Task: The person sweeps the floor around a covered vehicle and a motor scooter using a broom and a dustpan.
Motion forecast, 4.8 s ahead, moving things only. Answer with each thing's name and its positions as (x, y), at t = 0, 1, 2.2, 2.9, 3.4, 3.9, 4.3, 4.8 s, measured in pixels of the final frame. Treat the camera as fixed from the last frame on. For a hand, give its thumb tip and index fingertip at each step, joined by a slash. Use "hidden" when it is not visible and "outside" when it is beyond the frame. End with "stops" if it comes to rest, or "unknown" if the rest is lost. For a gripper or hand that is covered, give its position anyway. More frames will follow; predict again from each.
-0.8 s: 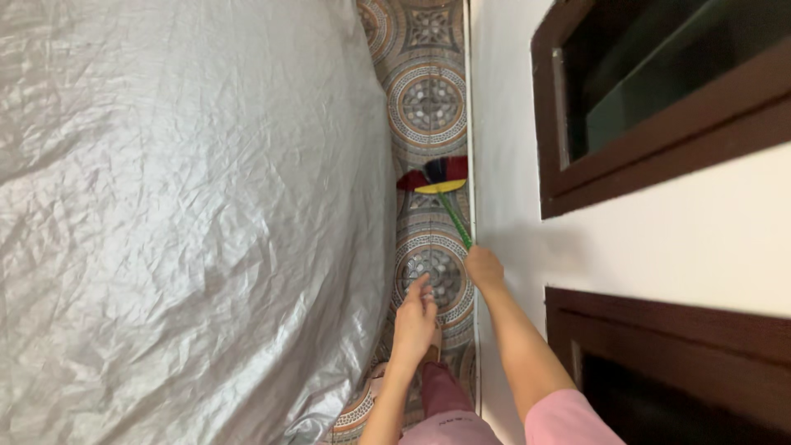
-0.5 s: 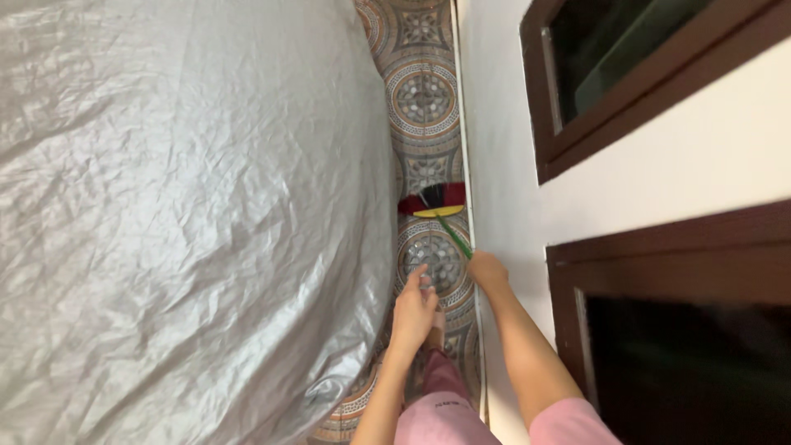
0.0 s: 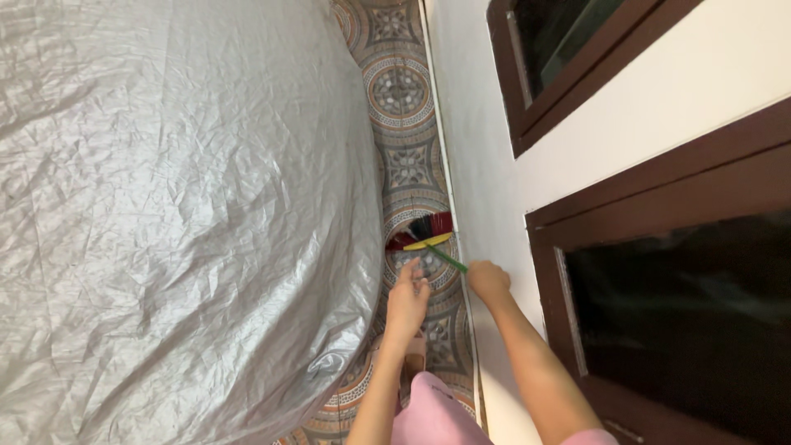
broom with green handle and red-black bristles: (430, 247) (421, 183) (435, 340) (448, 308) (460, 364) (434, 301) (430, 336) (421, 387)
left hand: (424, 283)/(415, 260) (407, 295)/(398, 275) (406, 407)/(407, 379) (403, 443)/(406, 412) outside/(422, 421) outside/(411, 439) outside/(403, 434) outside
right hand: (475, 270)/(474, 272) (461, 250)/(458, 240) (476, 429)/(472, 417) (478, 384)/(473, 378) (493, 441)/(491, 444) (463, 370)/(463, 379) (462, 430)/(462, 410) outside

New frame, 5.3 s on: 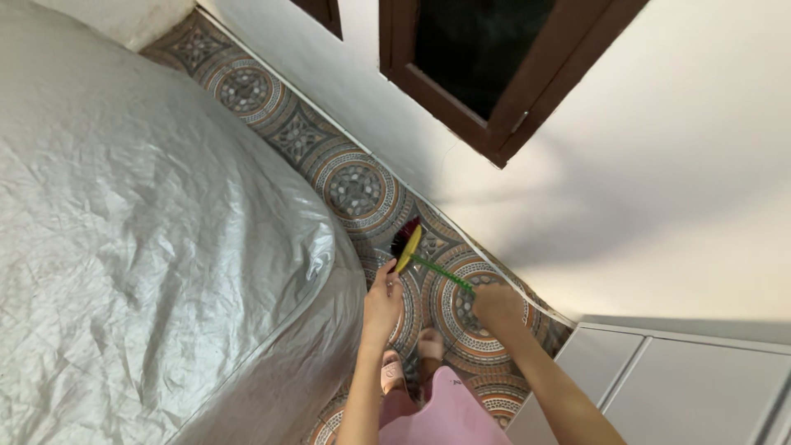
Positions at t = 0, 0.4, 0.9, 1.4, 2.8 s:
broom with green handle and red-black bristles: (421, 262) (394, 214) (435, 240) (443, 300) (425, 340)
left hand: (396, 281)/(391, 260) (400, 282)/(395, 260) (407, 292)/(403, 271) (397, 328)/(400, 305) (406, 371)/(412, 348)
right hand: (476, 290)/(481, 298) (458, 258)/(456, 259) (477, 291)/(477, 296) (481, 371)/(479, 367) (476, 403)/(476, 401)

